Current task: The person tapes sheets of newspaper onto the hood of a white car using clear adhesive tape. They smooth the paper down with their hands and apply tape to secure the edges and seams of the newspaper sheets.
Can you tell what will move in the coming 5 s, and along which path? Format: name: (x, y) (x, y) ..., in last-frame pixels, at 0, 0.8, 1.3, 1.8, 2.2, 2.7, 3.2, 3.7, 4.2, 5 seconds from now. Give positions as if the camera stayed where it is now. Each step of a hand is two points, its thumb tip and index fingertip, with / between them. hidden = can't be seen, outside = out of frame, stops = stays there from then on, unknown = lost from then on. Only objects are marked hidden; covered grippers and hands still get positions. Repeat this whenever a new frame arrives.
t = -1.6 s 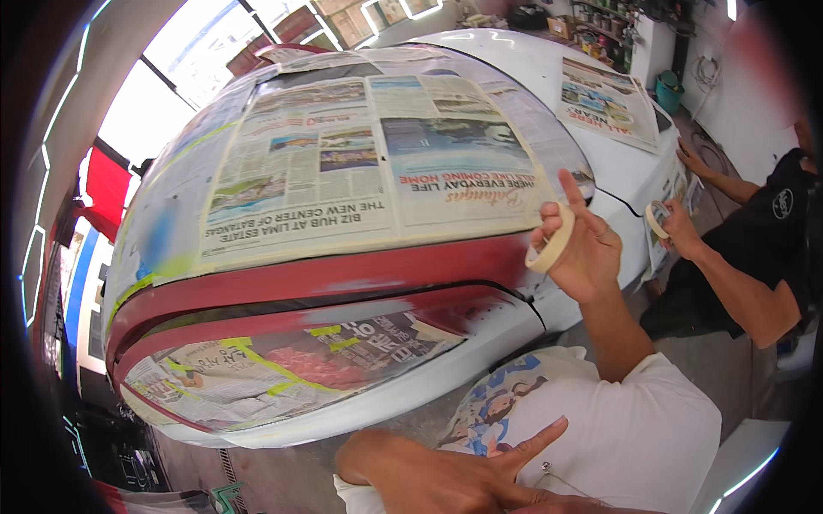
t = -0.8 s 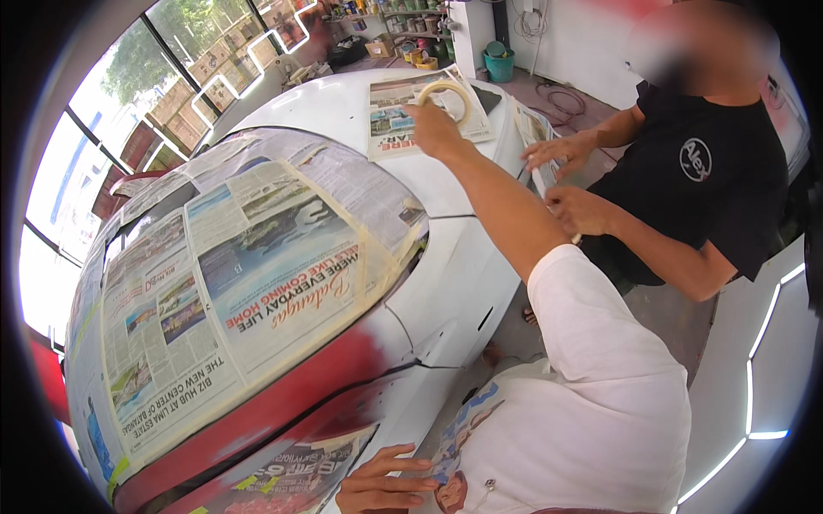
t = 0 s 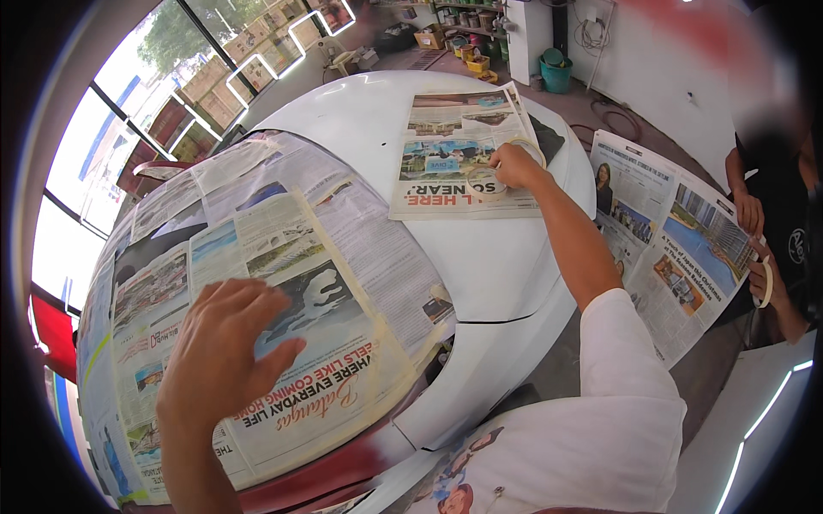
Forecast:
roll of masking tape: (529, 154) (581, 260) (522, 279) (578, 86) (611, 181) (552, 161) (537, 181) (520, 203) (502, 212) (597, 263)
newspaper sheet with large pink advert: (465, 152) (476, 143) (452, 149) (452, 149) (465, 141) (446, 136) (429, 142) (440, 153) (472, 140) (433, 167)
left hand: (303, 343)/(288, 310) (492, 197)/(484, 188) (469, 216)/(451, 181) (491, 213)/(478, 179) (511, 209)/(498, 189) (447, 166)/(444, 158) (494, 160)/(485, 149) (489, 168)/(482, 171) (492, 173)/(475, 183) (190, 175)/(196, 180)
right hand: (505, 171)/(500, 167) (595, 259)/(596, 247) (534, 329)/(526, 322) (533, 92)/(534, 85) (568, 177)/(573, 169) (516, 172)/(513, 166) (510, 123)/(489, 123) (522, 166)/(506, 161) (508, 164)/(486, 177) (587, 252)/(581, 264)

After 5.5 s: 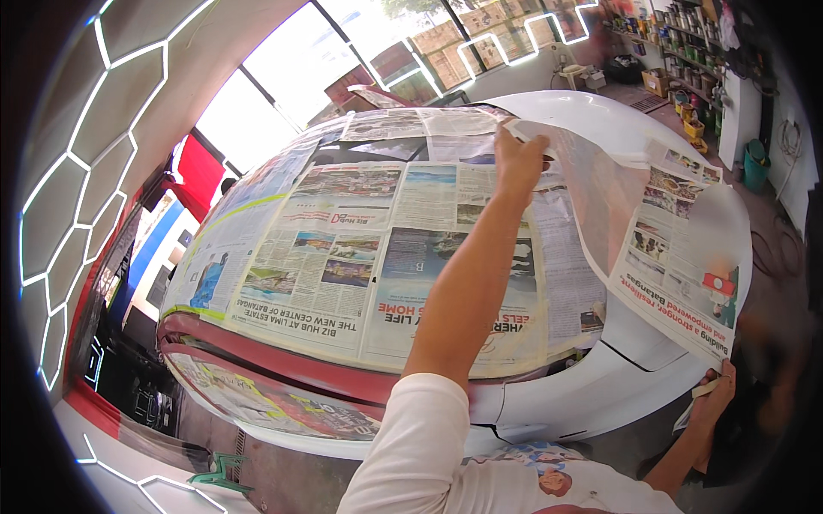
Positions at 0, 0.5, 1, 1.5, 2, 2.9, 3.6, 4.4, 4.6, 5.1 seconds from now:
roll of masking tape: (706, 388) (703, 370) (665, 332) (625, 327) (748, 335) (479, 168) (416, 148) (475, 178) (471, 171) (458, 136)
newspaper sheet with large pink advert: (637, 225) (619, 184) (598, 215) (599, 225) (602, 241) (324, 137) (323, 141) (370, 147) (364, 148) (348, 131)
left hand: (539, 136)/(520, 120) (470, 95)/(432, 92) (510, 181)/(505, 186) (527, 292)/(532, 300) (518, 198)/(499, 153) (243, 166)/(248, 158) (225, 190)/(224, 183) (254, 158)/(258, 150) (264, 146)/(266, 139) (259, 147)/(256, 138)
right hand: (729, 361)/(723, 363) (714, 348)/(724, 330) (673, 303)/(671, 294) (627, 305)/(625, 292) (661, 339)/(713, 287) (456, 195)/(434, 177) (402, 173)/(388, 158) (452, 198)/(427, 183) (454, 198)/(426, 176) (435, 158)/(418, 135)

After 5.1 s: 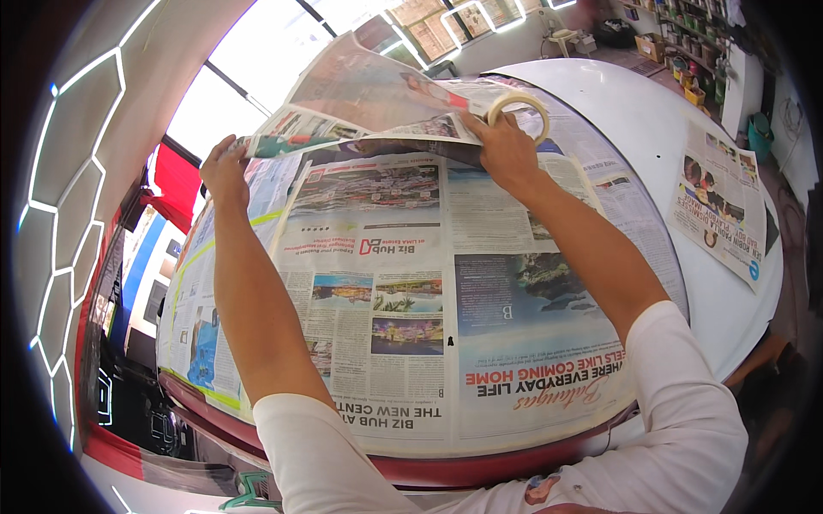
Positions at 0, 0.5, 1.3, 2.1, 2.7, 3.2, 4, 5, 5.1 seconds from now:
roll of masking tape: (518, 118) (493, 128) (514, 178) (539, 180) (546, 178) (575, 180) (553, 187) hidden hidden
newspaper sheet with large pink advert: (366, 113) (355, 135) (395, 135) (371, 142) (375, 143) (392, 145) (400, 136) (361, 82) (359, 83)
left hand: (239, 148)/(234, 136) (250, 210)/(240, 201) (337, 220)/(314, 203) (350, 218)/(319, 206) (350, 217)/(318, 206) (344, 221)/(313, 208) (345, 222)/(317, 212) (232, 75)/(301, 121) (205, 68)/(288, 98)
right hand: (489, 146)/(464, 116) (473, 155)/(454, 142) (488, 194)/(483, 186) (507, 205)/(503, 195) (512, 207)/(507, 197) (529, 212)/(532, 197) (518, 212)/(516, 209) (342, 6)/outside (324, 0)/outside

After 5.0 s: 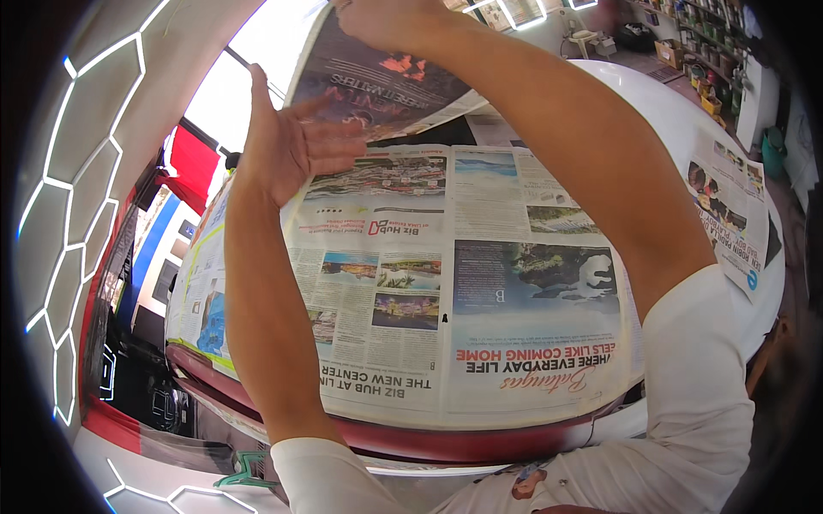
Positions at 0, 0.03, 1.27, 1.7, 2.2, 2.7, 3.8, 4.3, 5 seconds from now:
roll of masking tape: hidden hidden (476, 151) (465, 160) (529, 168) (556, 175) (583, 176) (574, 177) (510, 147)
newspaper sheet with large pink advert: (379, 77) (378, 79) (427, 142) (432, 143) (441, 141) (442, 143) (474, 134) (462, 134) (404, 135)
left hand: (264, 68)/(324, 110) (240, 61)/(313, 88) (283, 192)/(275, 186) (370, 191)/(349, 179) (380, 200)/(354, 186) (385, 200)/(360, 185) (351, 183)/(335, 183) (331, 124)/(330, 119) (277, 192)/(263, 184)
right hand: (363, 9)/outside (347, 3)/outside (461, 179)/(453, 171) (449, 189)/(440, 182) (506, 195)/(499, 185) (499, 204)/(520, 180) (554, 195)/(539, 180) (547, 201)/(533, 185) (485, 173)/(475, 168)

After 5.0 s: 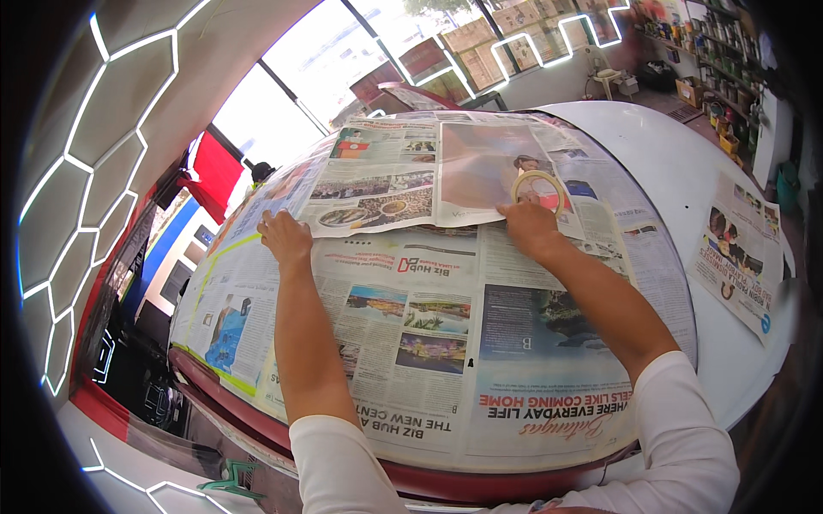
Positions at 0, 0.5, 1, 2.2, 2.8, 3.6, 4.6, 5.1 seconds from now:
roll of masking tape: (539, 193) (539, 203) (581, 217) (574, 219) (482, 203) (478, 203) (493, 202) (519, 193)
left hand: (300, 218)/(286, 207) (370, 229)/(348, 216) unknown
right hand: (513, 218)/(503, 212) (496, 233)/(503, 218) (533, 240)/(540, 224) (527, 240)/(534, 225) (460, 246)/(447, 230) (467, 242)/(463, 241) (482, 238)/(466, 236) (499, 228)/(484, 220)

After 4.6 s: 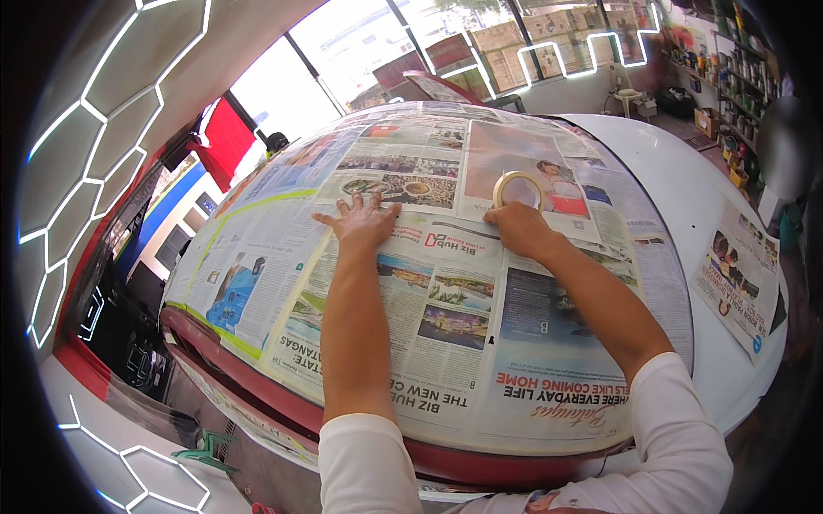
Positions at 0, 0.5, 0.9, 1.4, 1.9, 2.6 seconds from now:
roll of masking tape: (519, 193) (546, 187) (644, 226) (648, 218) (743, 261) (714, 449)
left hand: (398, 205)/(374, 191) (400, 201)/(374, 188) (398, 204)/(372, 191) (353, 181)/(324, 171) (219, 306)/(185, 268) (293, 512)/outside
right hand: (504, 226)/(489, 222) (524, 218)/(509, 208) (611, 254)/(602, 241) (611, 243)/(606, 231) (719, 268)/(710, 245) (694, 469)/(747, 422)

